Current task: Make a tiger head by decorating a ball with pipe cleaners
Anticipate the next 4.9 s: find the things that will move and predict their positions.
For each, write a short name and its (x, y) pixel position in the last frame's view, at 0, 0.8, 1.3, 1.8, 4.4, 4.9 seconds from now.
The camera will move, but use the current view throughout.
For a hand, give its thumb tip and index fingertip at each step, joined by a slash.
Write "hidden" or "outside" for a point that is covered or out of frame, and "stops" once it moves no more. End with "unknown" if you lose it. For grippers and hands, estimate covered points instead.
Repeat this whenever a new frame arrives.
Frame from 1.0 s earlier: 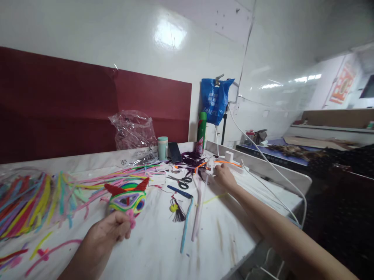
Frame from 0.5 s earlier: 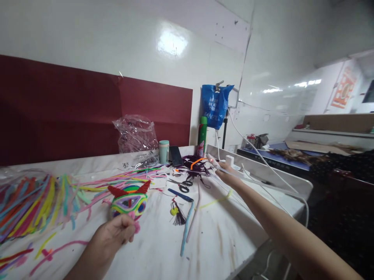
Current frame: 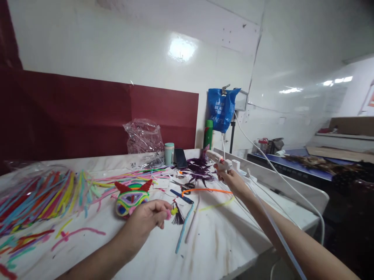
white hot glue gun: (220, 160) (165, 224) (167, 229) hidden (162, 229) (169, 221)
small pink pipe cleaner piece: (168, 214) (122, 222) (119, 224) (118, 223) (121, 221) (122, 221)
left hand: (170, 212)/(164, 223) (123, 219)/(120, 226) stops
right hand: (219, 172)/(215, 171) (165, 236)/(162, 242) (168, 247)/(165, 231) unknown

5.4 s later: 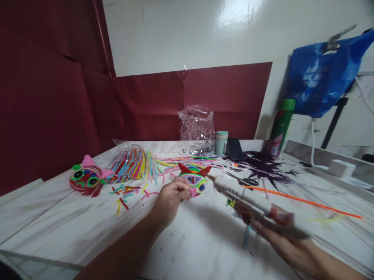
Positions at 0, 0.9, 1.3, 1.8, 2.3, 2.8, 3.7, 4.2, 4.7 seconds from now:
white hot glue gun: (252, 204) (251, 182) stops
small pink pipe cleaner piece: (192, 192) (196, 194) (198, 197) (198, 200) (197, 199) (196, 199) (193, 195) stops
left hand: (192, 192)/(190, 197) (195, 194)/(193, 200) (196, 198)/(197, 201) (197, 200)/(198, 203) (196, 200)/(195, 205) (195, 199)/(193, 205) (192, 193)/(190, 198) (191, 193)/(188, 199) (190, 191)/(187, 198)
right hand: (248, 218)/(237, 206) (263, 187)/(260, 184) (207, 192)/(208, 200) (198, 196)/(199, 201) (203, 199)/(198, 203) (197, 197)/(198, 201) (198, 199)/(192, 201) (202, 197)/(191, 197) (199, 201)/(188, 199)

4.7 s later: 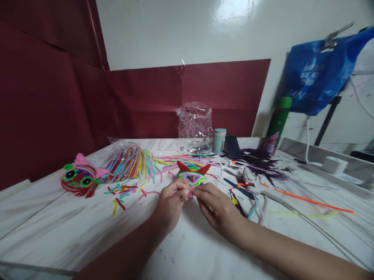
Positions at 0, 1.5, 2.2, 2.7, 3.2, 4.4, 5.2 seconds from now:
small pink pipe cleaner piece: (191, 194) (197, 195) (193, 191) (197, 193) (197, 197) (193, 190) (193, 189)
left hand: (190, 191)/(187, 198) (197, 195)/(196, 194) (190, 188)/(190, 192) (195, 201)/(204, 203) (198, 194)/(198, 197) (197, 193)/(194, 194) (190, 187)/(187, 187)
right hand: (200, 201)/(189, 199) (198, 196)/(200, 199) (196, 190)/(197, 195) (197, 194)/(199, 202) (198, 192)/(205, 203) (200, 193)/(201, 198) (203, 185)/(203, 189)

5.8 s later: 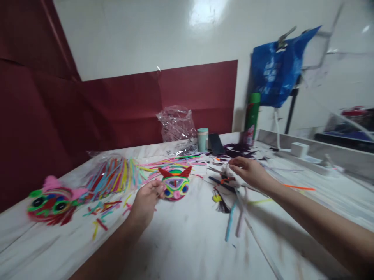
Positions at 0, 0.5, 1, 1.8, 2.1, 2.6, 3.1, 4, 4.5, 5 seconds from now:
white hot glue gun: (230, 174) (232, 174) (242, 158) (193, 199) (194, 199) (193, 199) (192, 198) (193, 195) (232, 159) (227, 175)
orange pipe cleaner: (289, 187) (289, 187) (237, 160) (195, 227) stops
long pale pink pipe cleaner: (241, 214) (241, 214) (240, 206) (221, 243) stops
left hand: (166, 185)/(162, 187) (165, 190)/(163, 191) (165, 189)/(163, 190) (158, 188)/(158, 189) (158, 189)/(158, 190) (167, 198)/(170, 200) stops
right hand: (229, 166)/(227, 167) (244, 186)/(241, 186) (244, 168)/(243, 168) (199, 204)/(197, 207) (200, 205)/(198, 207) (201, 204)/(199, 206) (201, 203)/(199, 206) (200, 201)/(200, 205) (236, 166)/(235, 163) (235, 176)/(233, 174)

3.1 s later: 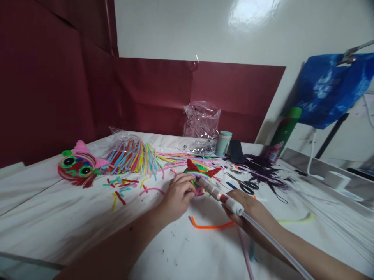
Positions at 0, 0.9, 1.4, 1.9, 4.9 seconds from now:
white hot glue gun: (221, 197) (227, 194) (270, 168) (257, 183) (262, 181)
left hand: (191, 192)/(197, 195) (193, 191)/(196, 195) (192, 188)/(195, 192) (192, 189)/(196, 193) (195, 181)/(188, 172)
right hand: (229, 204)/(225, 206) (231, 201)/(229, 206) (269, 177)/(268, 174) (262, 187)/(261, 184) (200, 184)/(201, 173)

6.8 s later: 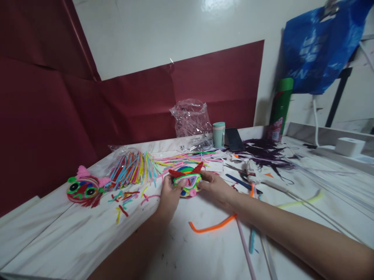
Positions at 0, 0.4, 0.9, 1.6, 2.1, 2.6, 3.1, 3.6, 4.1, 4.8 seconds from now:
multicolored tiger head ball with red ears: (186, 181) (185, 182) (187, 183) (187, 183) (186, 183) (186, 183) (187, 183) (180, 181) (179, 177) (181, 177)
right hand: (197, 186)/(190, 174) (196, 188)/(189, 175) (196, 186)/(191, 176) (195, 188)/(191, 178) (196, 188)/(191, 179) (195, 189)/(190, 177) (196, 187)/(191, 177) (208, 171)/(206, 167) (264, 183)/(269, 188) (264, 194)/(263, 197)

